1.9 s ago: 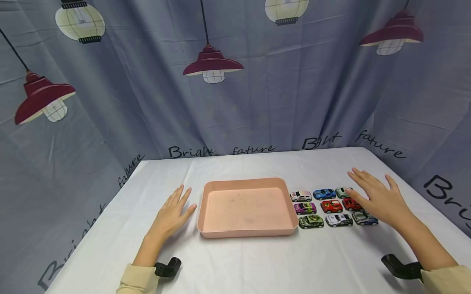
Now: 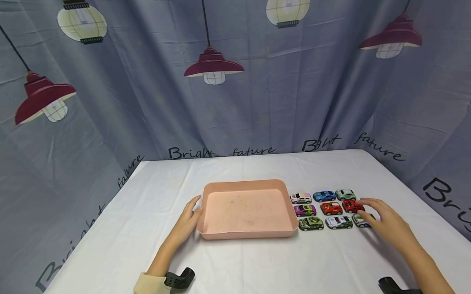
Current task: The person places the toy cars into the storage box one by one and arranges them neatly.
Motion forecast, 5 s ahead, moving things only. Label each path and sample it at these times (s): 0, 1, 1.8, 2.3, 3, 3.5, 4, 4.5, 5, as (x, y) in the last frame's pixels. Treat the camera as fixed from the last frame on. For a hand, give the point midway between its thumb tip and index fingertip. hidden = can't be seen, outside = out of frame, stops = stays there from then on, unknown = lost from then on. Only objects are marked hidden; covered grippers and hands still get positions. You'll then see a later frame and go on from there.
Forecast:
white, green and blue toy car: (363, 220) (363, 220) (364, 221) (364, 221) (363, 217) (362, 215) (353, 211) (344, 208) (328, 205)
left hand: (207, 201) (210, 204) (212, 208) (213, 209) unknown
right hand: (363, 205) (362, 214) (366, 220) (366, 222) (363, 216) (362, 213) (354, 210) (347, 207) (330, 205)

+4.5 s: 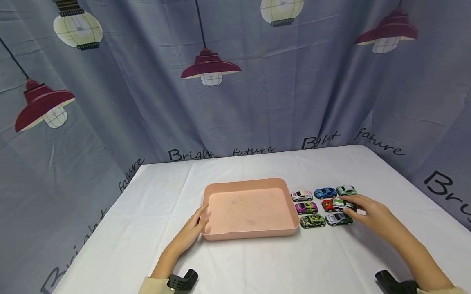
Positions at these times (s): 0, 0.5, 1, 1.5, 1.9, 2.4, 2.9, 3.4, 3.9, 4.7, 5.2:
white, green and blue toy car: (344, 205) (329, 202) (311, 202) (291, 204) (274, 209) (256, 214) (240, 220) (229, 224) stops
right hand: (348, 204) (331, 202) (314, 201) (292, 202) (277, 208) (259, 213) (242, 219) (231, 223) (230, 224) (231, 224) (233, 219)

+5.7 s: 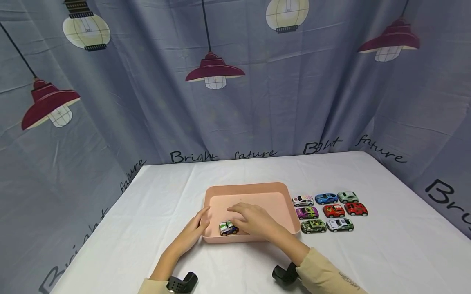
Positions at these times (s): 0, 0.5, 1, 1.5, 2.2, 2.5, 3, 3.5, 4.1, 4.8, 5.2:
right hand: (236, 214) (244, 211) (254, 211) (267, 209) (289, 207) (300, 207) (318, 203) (336, 199) (358, 202) (357, 209) (357, 208)

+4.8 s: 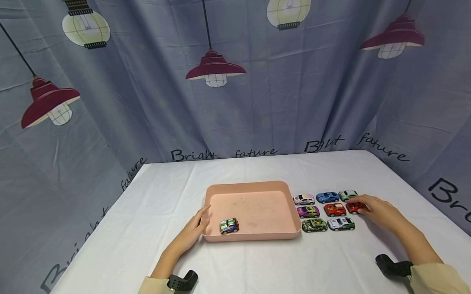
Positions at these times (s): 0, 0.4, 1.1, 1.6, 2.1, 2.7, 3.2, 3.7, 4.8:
red and black toy car: (356, 207) (356, 208) (356, 207) (356, 206) (346, 206) (330, 205) (313, 207) (284, 211) (235, 219)
right hand: (359, 208) (359, 207) (358, 207) (358, 206) (348, 205) (333, 205) (315, 206) (286, 210) (238, 218)

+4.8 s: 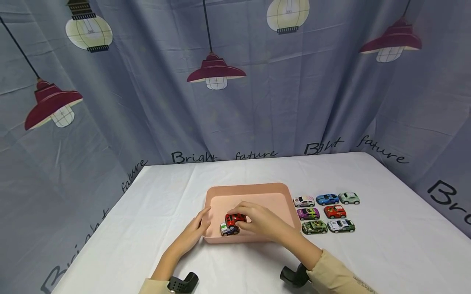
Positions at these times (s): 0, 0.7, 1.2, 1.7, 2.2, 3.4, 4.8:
red and black toy car: (235, 220) (228, 212) stops
right hand: (238, 219) (230, 210) (230, 213) (230, 214) (233, 208) (256, 204) (294, 209)

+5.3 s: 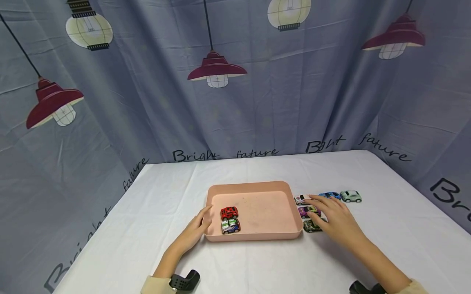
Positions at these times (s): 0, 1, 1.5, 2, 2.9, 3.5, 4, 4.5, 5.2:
pale mint green toy car: (351, 196) (351, 196) (349, 195) (351, 195) (354, 195) (353, 195) (338, 195) (319, 198) (281, 205)
right hand: (312, 207) (349, 193) (350, 195) (354, 194) (359, 195) (356, 194) (342, 195) (323, 198) (286, 204)

